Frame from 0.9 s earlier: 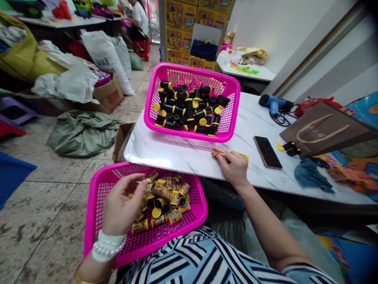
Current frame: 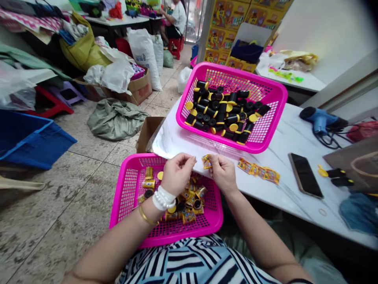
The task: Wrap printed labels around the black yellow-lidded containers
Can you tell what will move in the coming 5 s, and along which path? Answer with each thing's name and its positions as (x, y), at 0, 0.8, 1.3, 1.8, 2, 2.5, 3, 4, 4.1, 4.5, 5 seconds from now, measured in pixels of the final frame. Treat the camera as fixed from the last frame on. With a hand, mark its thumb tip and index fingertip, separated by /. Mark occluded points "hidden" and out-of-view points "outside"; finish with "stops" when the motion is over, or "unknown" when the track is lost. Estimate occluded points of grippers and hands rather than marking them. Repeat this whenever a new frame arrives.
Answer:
yellow printed label sleeve: (207, 162) (191, 163) (189, 163) (189, 162) (190, 160) (190, 164) (185, 169) (190, 167) (191, 165) (189, 164) (187, 172)
black yellow-lidded container: hidden hidden (222, 119) (203, 160) (201, 161) (199, 165) (191, 170) (191, 168) (193, 165) (191, 164) (189, 173)
left hand: (197, 158)/(197, 163) (193, 163)/(189, 166) (188, 163)/(187, 164) (188, 161)/(187, 161) (188, 160)/(187, 160) (189, 160)/(189, 165) (195, 172)/(191, 169) (193, 168)/(193, 164) (194, 169)/(194, 162) (187, 158)/(188, 165) (189, 157)/(188, 173)
right hand: (210, 154)/(210, 170) (205, 151)/(203, 160) (216, 124)/(222, 113) (204, 166)/(201, 142) (203, 165)/(200, 155) (199, 170)/(194, 160) (196, 175)/(195, 165) (196, 176)/(198, 167) (196, 171)/(198, 165) (191, 174)/(192, 162) (192, 177)/(191, 167)

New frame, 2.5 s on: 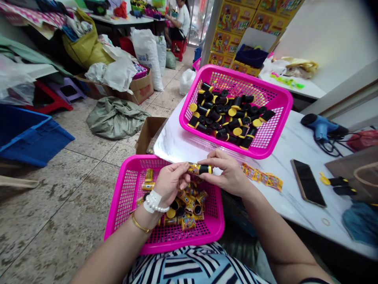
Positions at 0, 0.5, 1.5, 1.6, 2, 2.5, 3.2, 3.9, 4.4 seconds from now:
yellow printed label sleeve: (194, 169) (188, 173) (193, 172) (195, 170) (192, 168) (190, 177) hidden hidden hidden
black yellow-lidded container: (203, 170) (194, 174) (195, 173) (196, 170) (194, 168) (193, 177) hidden hidden hidden
yellow printed label sleeve: hidden hidden hidden hidden hidden hidden (248, 167) (211, 171) (205, 174)
left hand: (192, 165)/(192, 169) (199, 177)/(194, 173) (196, 173)/(196, 169) (198, 174)/(198, 166) (190, 162)/(190, 169) (192, 161)/(191, 178) (176, 188)/(170, 177) (216, 176)/(213, 177) (198, 164)/(195, 169)
right hand: (202, 175)/(197, 164) (200, 181)/(199, 169) (199, 181)/(202, 171) (200, 176)/(201, 169) (194, 179)/(195, 166) (196, 182)/(194, 172) (248, 170)/(248, 165) (215, 181)/(211, 180) (209, 167)/(210, 181)

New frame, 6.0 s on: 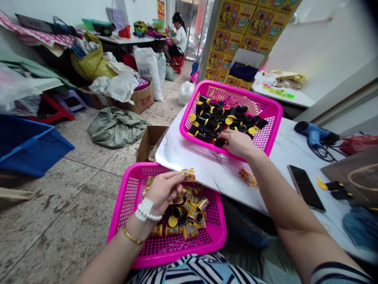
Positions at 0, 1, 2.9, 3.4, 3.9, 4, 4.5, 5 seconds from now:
yellow printed label sleeve: (188, 175) (186, 155) (190, 154) (192, 156) (188, 158) (193, 156) (188, 157) (189, 156)
black yellow-lidded container: (221, 142) hidden (201, 152) (203, 154) (195, 159) (198, 156) (190, 157) (191, 156)
left hand: (185, 175)/(188, 176) (182, 155)/(181, 155) (185, 153)/(186, 152) (190, 154)/(191, 154) (197, 158)/(194, 157) (198, 157)/(195, 155) (198, 155)/(192, 155) (196, 159)/(193, 154)
right hand: (224, 145)/(218, 140) (196, 166)/(190, 155) (201, 154)/(197, 148) (199, 158)/(199, 150) (194, 166)/(192, 149) (193, 164)/(192, 146) (196, 163)/(194, 157) (196, 161)/(196, 155)

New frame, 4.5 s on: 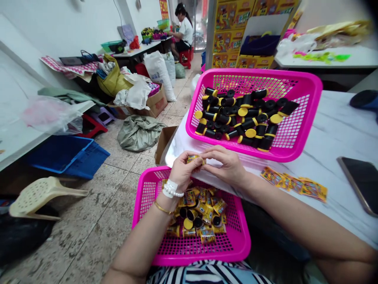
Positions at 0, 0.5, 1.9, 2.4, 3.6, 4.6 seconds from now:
yellow printed label sleeve: (193, 159) (196, 158) (196, 159) (193, 162) (196, 209) hidden
black yellow-lidded container: (196, 159) (198, 158) (198, 160) (196, 164) (199, 212) hidden
left hand: (203, 157)/(198, 156) (203, 161)/(200, 155) (202, 159)/(201, 159) (193, 158)/(195, 168) (195, 203)/(200, 213) (231, 193)/(228, 193)
right hand: (203, 165)/(200, 159) (203, 163)/(203, 156) (202, 157)/(206, 161) (202, 169)/(203, 163) (199, 215)/(195, 207) (253, 183)/(250, 181)

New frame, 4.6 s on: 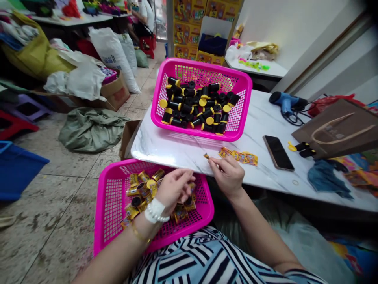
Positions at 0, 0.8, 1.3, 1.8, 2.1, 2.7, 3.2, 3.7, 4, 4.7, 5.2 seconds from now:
yellow printed label sleeve: (207, 157) (180, 159) (174, 163) (163, 166) (168, 166) (167, 165) (168, 164) (168, 163) (172, 160) (169, 150) (172, 145)
black yellow-lidded container: hidden hidden hidden hidden (209, 122) (178, 162) (179, 159) (177, 162) (177, 159) (171, 150) (174, 145)
left hand: (195, 172)/(194, 175) (168, 158)/(171, 164) (174, 167)/(174, 170) (166, 165)/(165, 171) (166, 165)/(168, 169) (167, 163)/(165, 164) (166, 163)/(166, 164) (162, 161)/(161, 163) (159, 161)/(162, 162) (169, 148)/(171, 150) (173, 141)/(173, 145)
right hand: (212, 162)/(211, 162) (184, 152)/(186, 162) (180, 163)/(181, 168) (191, 135)/(197, 138) (208, 122)/(215, 120) (180, 165)/(178, 157) (179, 157)/(182, 157) (178, 167)/(178, 158) (180, 165)/(181, 155) (174, 156)/(171, 148) (176, 150)/(175, 142)

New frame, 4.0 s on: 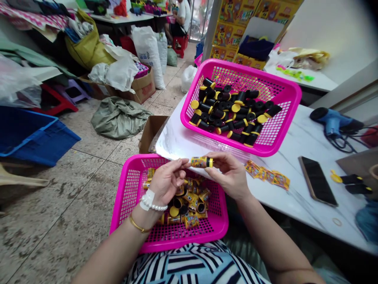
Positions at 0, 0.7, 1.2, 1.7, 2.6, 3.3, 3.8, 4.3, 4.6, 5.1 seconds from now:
yellow printed label sleeve: (198, 162) (195, 150) (199, 146) (200, 146) (194, 161) hidden hidden hidden hidden hidden
black yellow-lidded container: (204, 162) (198, 151) (201, 146) (202, 146) (196, 162) hidden hidden hidden hidden hidden
yellow printed label sleeve: hidden hidden hidden hidden hidden hidden hidden (252, 164) (248, 165) (213, 165)
left hand: (184, 160)/(186, 161) (197, 149)/(196, 150) (202, 142)/(199, 145) (205, 151)/(202, 143) (194, 150)/(196, 169) (166, 186)/(160, 190) (185, 189)/(181, 186) (168, 188)/(157, 174) (180, 186)/(173, 175) (217, 168)/(211, 168)
right hand: (207, 170)/(209, 158) (200, 158)/(198, 149) (203, 152)/(203, 144) (206, 148)/(206, 148) (203, 164)/(203, 162) (260, 141)/(259, 142) (195, 201)/(195, 184) (250, 170)/(249, 165) (249, 168)/(247, 168) (218, 174)/(213, 168)

